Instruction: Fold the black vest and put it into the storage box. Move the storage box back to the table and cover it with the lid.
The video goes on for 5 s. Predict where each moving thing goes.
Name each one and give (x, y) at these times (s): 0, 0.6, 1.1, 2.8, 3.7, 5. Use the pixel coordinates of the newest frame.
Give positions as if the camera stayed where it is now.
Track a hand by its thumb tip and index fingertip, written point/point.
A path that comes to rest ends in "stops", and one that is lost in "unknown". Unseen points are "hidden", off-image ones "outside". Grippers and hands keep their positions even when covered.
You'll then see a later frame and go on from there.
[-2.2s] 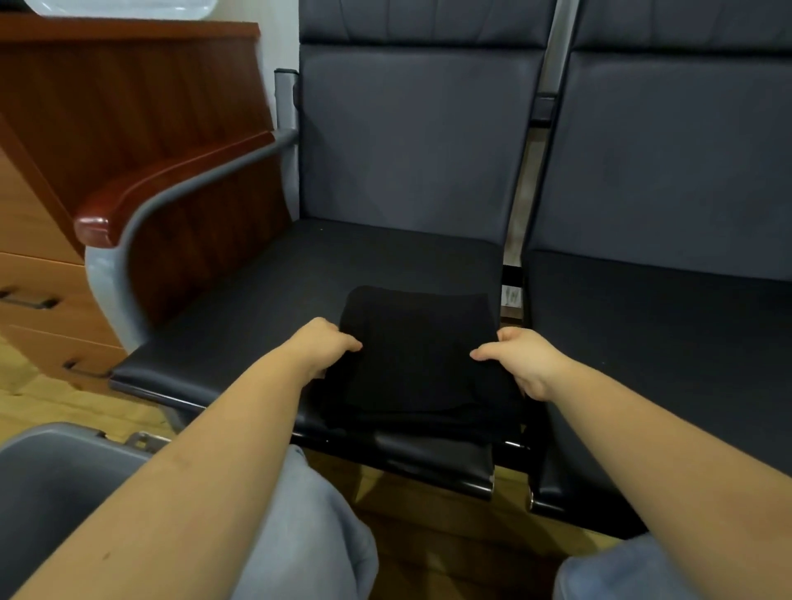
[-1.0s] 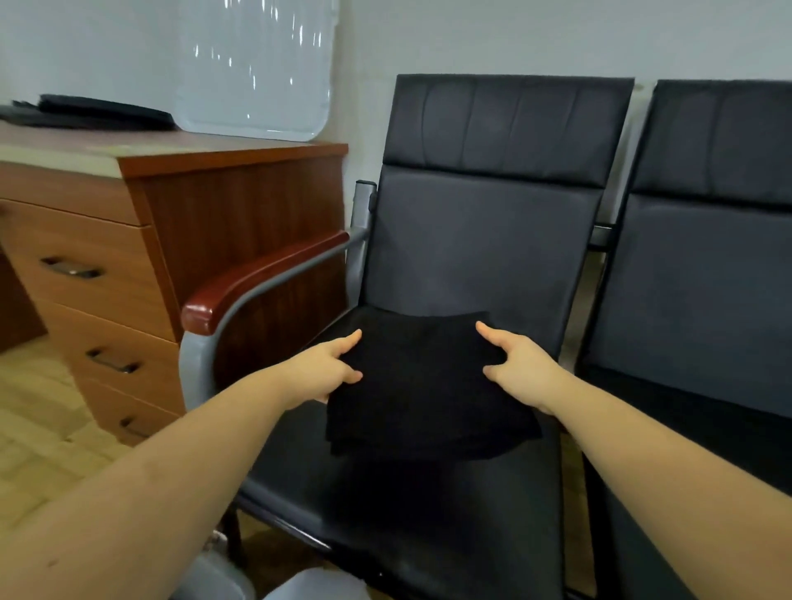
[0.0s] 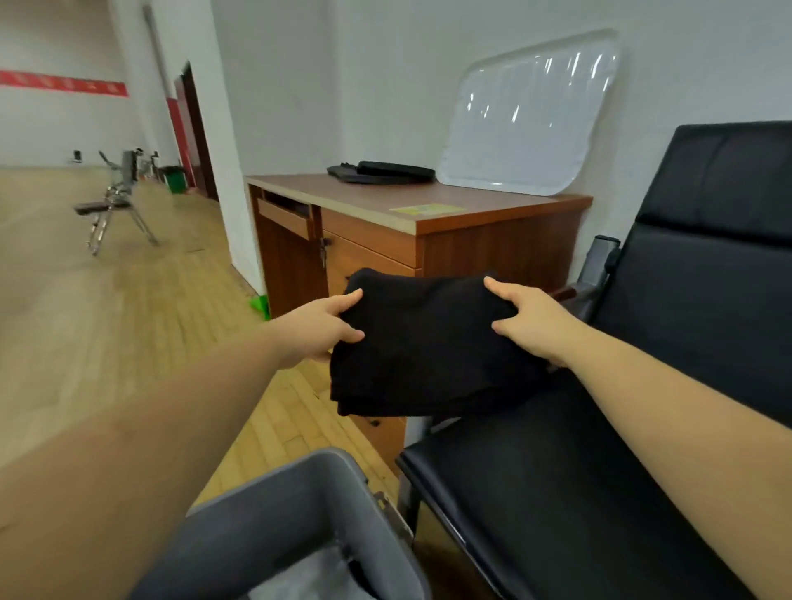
folded black vest: (428, 346) (176, 436) (114, 463) outside (141, 539) (141, 539)
gray plastic storage box: (297, 544) (297, 544) (297, 544) (297, 544) (272, 598) (258, 505)
left hand: (359, 332)/(361, 287) outside outside outside outside (207, 592)/(201, 589)
right hand: (496, 319)/(485, 272) (239, 414)/(221, 346) (166, 429)/(152, 370) outside outside (305, 523)/(303, 521)

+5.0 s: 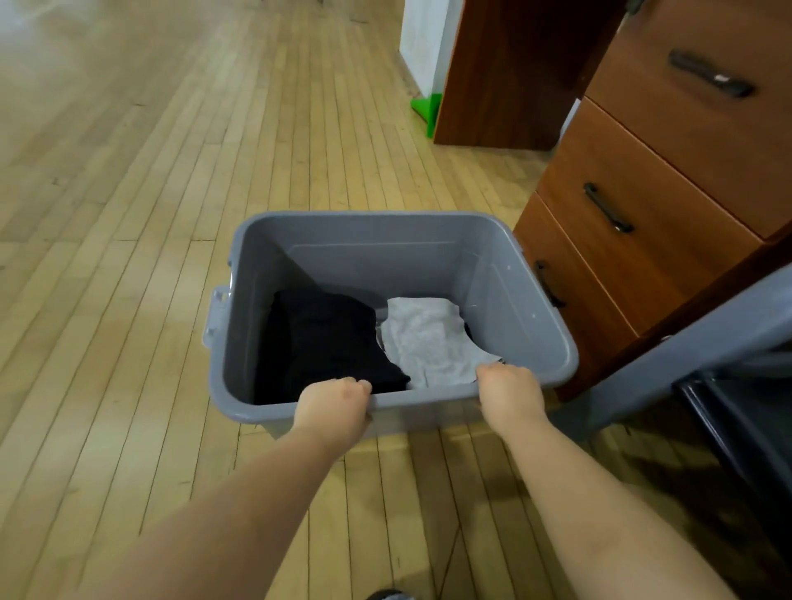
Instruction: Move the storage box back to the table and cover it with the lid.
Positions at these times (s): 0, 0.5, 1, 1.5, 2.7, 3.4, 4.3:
gray plastic storage box: (390, 322) (393, 320) (410, 80) outside outside outside outside
left hand: (369, 403)/(362, 396) (335, 348)/(340, 342) outside unknown
right hand: (485, 386)/(481, 381) (507, 325)/(489, 316) outside unknown

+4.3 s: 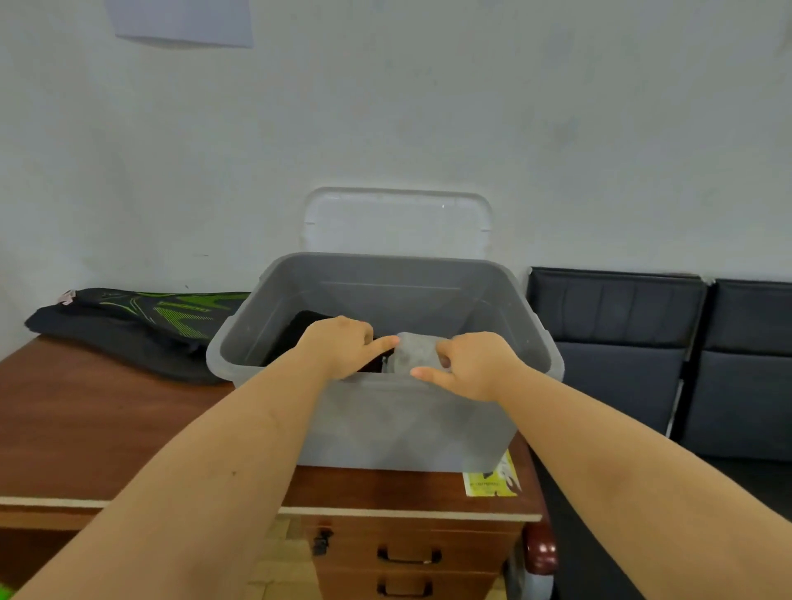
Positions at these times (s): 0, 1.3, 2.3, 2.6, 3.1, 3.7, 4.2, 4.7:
gray plastic storage box: (389, 366) (407, 330) stops
white plastic lid: (397, 228) (397, 228) (399, 248) (404, 236) (409, 221) (402, 251) (396, 285) (392, 307)
left hand: (395, 335)/(356, 355) (384, 213)/(381, 198) (380, 206)/(375, 197) (380, 198)/(374, 193) (376, 182)/(371, 181) (368, 254)/(364, 240) (364, 337)/(351, 307) (357, 365)/(345, 351)
right hand: (414, 366)/(454, 368) (414, 211)/(423, 204) (422, 216)/(431, 206) (426, 206)/(436, 196) (430, 189)/(445, 182) (436, 252)/(443, 242) (435, 329)/(443, 300) (432, 368)/(434, 330)

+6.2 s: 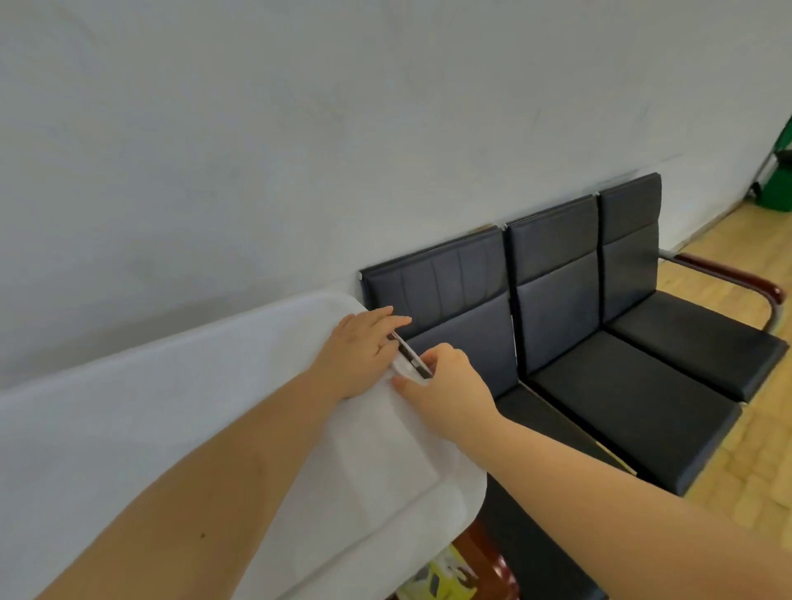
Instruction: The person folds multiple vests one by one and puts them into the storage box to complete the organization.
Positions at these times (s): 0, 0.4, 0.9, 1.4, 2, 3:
white plastic lid: (210, 452) (213, 471) (213, 486) (206, 521) (107, 542) (107, 536)
left hand: (391, 335)/(406, 318) (403, 341)/(401, 340) (382, 332)/(396, 314) (111, 470)/(72, 430) outside outside
right hand: (392, 373)/(421, 364) (394, 371)/(413, 360) (396, 375)/(397, 349) (171, 475)/(149, 416) outside outside

